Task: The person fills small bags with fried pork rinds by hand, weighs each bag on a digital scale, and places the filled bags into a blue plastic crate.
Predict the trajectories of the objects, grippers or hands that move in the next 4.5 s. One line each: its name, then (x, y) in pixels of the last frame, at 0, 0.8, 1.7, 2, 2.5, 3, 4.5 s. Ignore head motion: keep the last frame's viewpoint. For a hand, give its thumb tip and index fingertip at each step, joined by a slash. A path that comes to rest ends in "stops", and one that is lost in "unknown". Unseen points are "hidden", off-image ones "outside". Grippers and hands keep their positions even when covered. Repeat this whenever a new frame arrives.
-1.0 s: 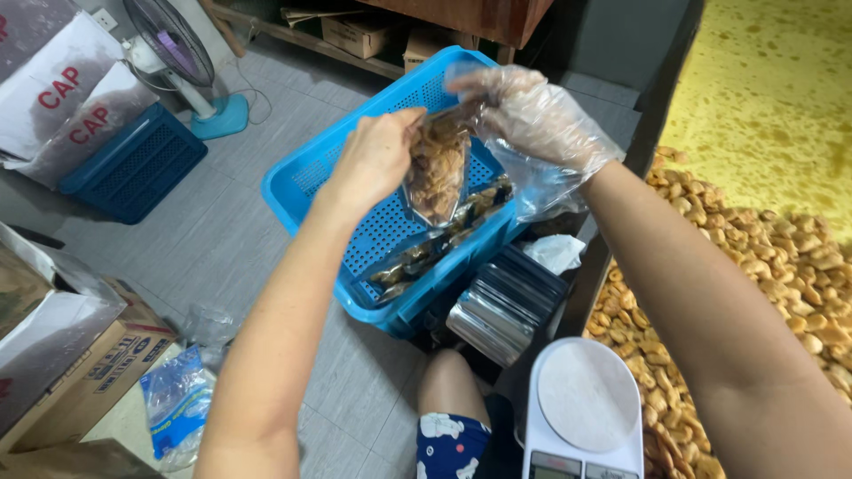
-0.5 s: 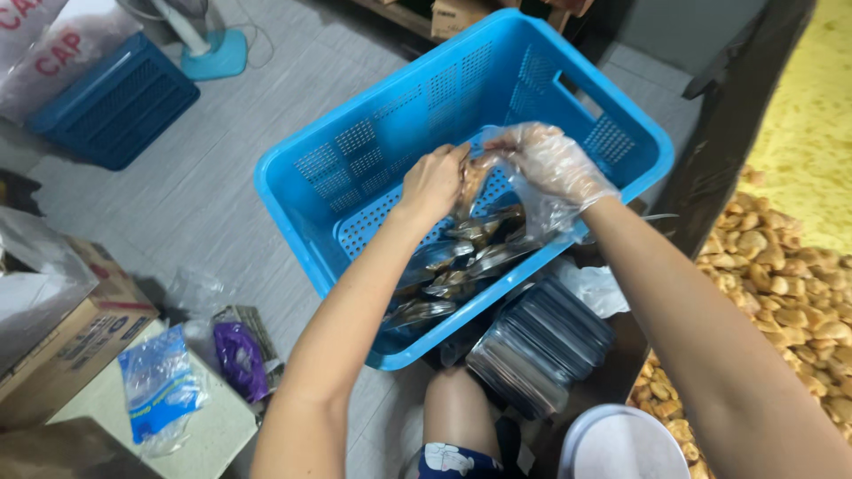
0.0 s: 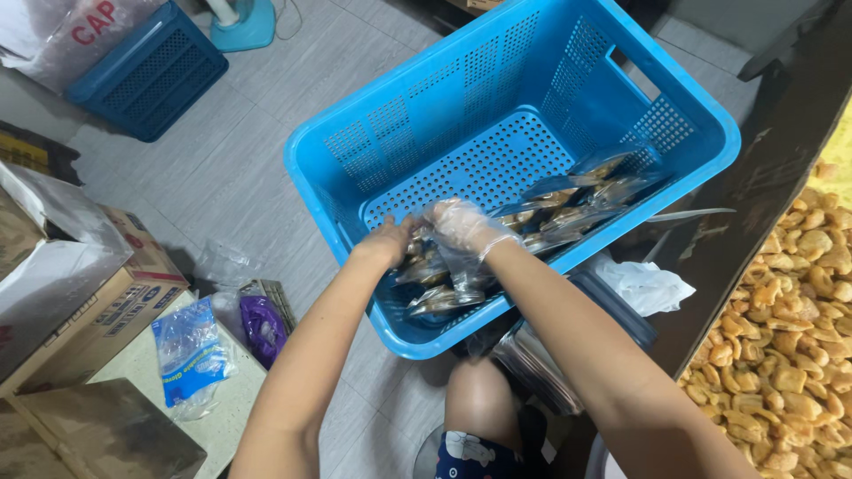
empty silver foil pouch: hidden hidden (529, 339) (629, 371) outside outside outside
left hand: (391, 249)/(411, 214) (493, 281)/(478, 302) (526, 338)/(533, 339) (606, 403)/(606, 404) outside outside outside
right hand: (428, 235)/(424, 225) (594, 210)/(586, 192) (701, 381)/(683, 353) outside/(841, 421) outside outside outside

